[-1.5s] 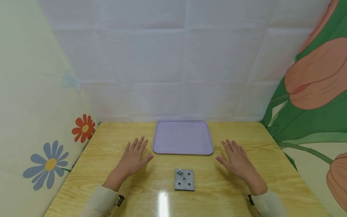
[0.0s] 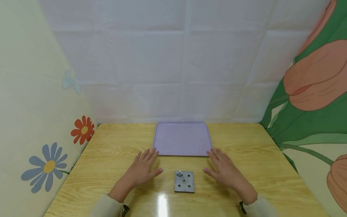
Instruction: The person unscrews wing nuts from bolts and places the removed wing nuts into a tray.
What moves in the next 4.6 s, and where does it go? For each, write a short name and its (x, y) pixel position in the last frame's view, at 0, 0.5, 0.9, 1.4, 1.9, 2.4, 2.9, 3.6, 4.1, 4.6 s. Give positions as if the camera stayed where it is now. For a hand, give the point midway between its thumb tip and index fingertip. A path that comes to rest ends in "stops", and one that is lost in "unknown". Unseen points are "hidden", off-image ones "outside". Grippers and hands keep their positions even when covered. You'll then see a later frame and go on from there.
square gray metal plate with holes and a bolt: (184, 181) (184, 181) (184, 181) (184, 181) (184, 181) (184, 181) (184, 181) (184, 182) (186, 176) (185, 173)
silver wing nut: (180, 175) (180, 175) (180, 175) (180, 175) (180, 175) (180, 175) (180, 175) (181, 175) (184, 168) (182, 165)
left hand: (161, 162) (163, 164) (165, 167) (167, 170) (170, 172) (173, 174) (175, 176) (178, 177) (177, 171) (178, 168)
right hand: (208, 162) (204, 166) (201, 169) (197, 173) (193, 177) (189, 181) (188, 183) (188, 187) (189, 179) (187, 176)

